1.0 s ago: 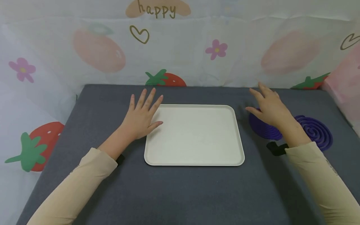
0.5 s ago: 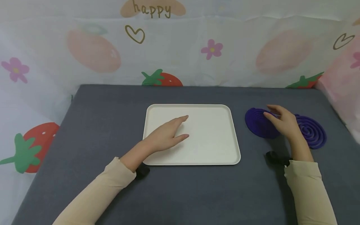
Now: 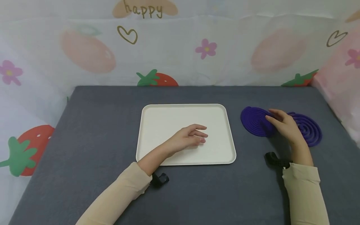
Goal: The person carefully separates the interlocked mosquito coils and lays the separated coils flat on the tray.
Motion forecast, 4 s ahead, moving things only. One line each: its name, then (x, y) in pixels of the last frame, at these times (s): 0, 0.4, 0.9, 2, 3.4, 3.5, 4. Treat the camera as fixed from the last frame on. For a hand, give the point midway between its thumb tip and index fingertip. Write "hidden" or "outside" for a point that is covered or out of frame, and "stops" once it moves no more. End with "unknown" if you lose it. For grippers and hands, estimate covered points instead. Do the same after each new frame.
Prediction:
purple spiral mosquito coil: (258, 121) (258, 121) (258, 121) (262, 122) (244, 121) (242, 120) (233, 114)
purple spiral mosquito coil: (259, 121) (259, 121) (259, 121) (263, 122) (246, 121) (243, 120) (234, 114)
left hand: (201, 132) (222, 137) (239, 132) (243, 132) (235, 123) (233, 122) (224, 117)
right hand: (259, 112) (263, 113) (265, 112) (267, 113) (250, 110) (246, 111) (236, 113)

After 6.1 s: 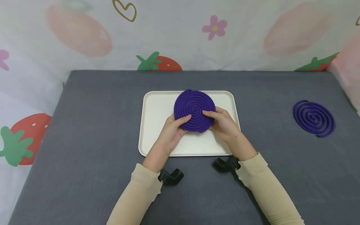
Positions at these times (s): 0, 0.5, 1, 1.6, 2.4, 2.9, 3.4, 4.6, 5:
left hand: (187, 112) (187, 114) (188, 114) (188, 114) (186, 113) (188, 113) (180, 108) stops
right hand: (199, 110) (198, 111) (198, 112) (197, 112) (197, 112) (198, 111) (202, 106) (213, 102) (213, 103)

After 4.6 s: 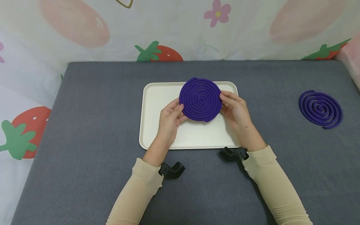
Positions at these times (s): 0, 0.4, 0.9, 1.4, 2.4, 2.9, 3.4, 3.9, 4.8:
purple spiral mosquito coil: (201, 99) (200, 100) (200, 100) (200, 100) (199, 101) (200, 107) stops
purple spiral mosquito coil: (202, 99) (201, 100) (201, 100) (201, 100) (200, 101) (201, 107) stops
left hand: (182, 102) (182, 102) (181, 101) (181, 101) (184, 103) (192, 109) (195, 111) (195, 112) (192, 110)
right hand: (215, 95) (215, 95) (215, 96) (214, 95) (208, 99) (202, 103) stops

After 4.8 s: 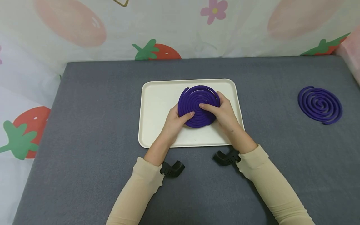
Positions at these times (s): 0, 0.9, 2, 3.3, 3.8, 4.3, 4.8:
left hand: (190, 108) (190, 107) (186, 104) (180, 100) (182, 100) (187, 104) (186, 103)
right hand: (199, 101) (201, 104) (201, 100) (211, 94) stops

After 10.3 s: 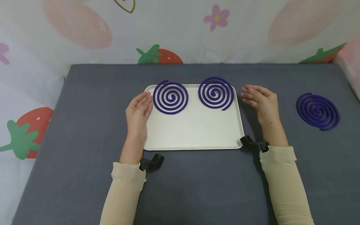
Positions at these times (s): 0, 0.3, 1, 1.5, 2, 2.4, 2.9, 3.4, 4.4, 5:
interlocked pair of purple mosquito coils: (318, 111) (318, 111) (318, 111) (318, 111) (318, 111) (318, 111) (317, 104) (315, 103) (287, 107) (246, 116)
left hand: (147, 97) (152, 98) (215, 108) (273, 107) (281, 103) (280, 103) (274, 105) (274, 105) (258, 106) (227, 112)
right hand: (241, 89) (261, 92) (334, 108) (327, 103) (323, 104) (319, 104) (313, 106) (312, 104) (277, 104) (243, 109)

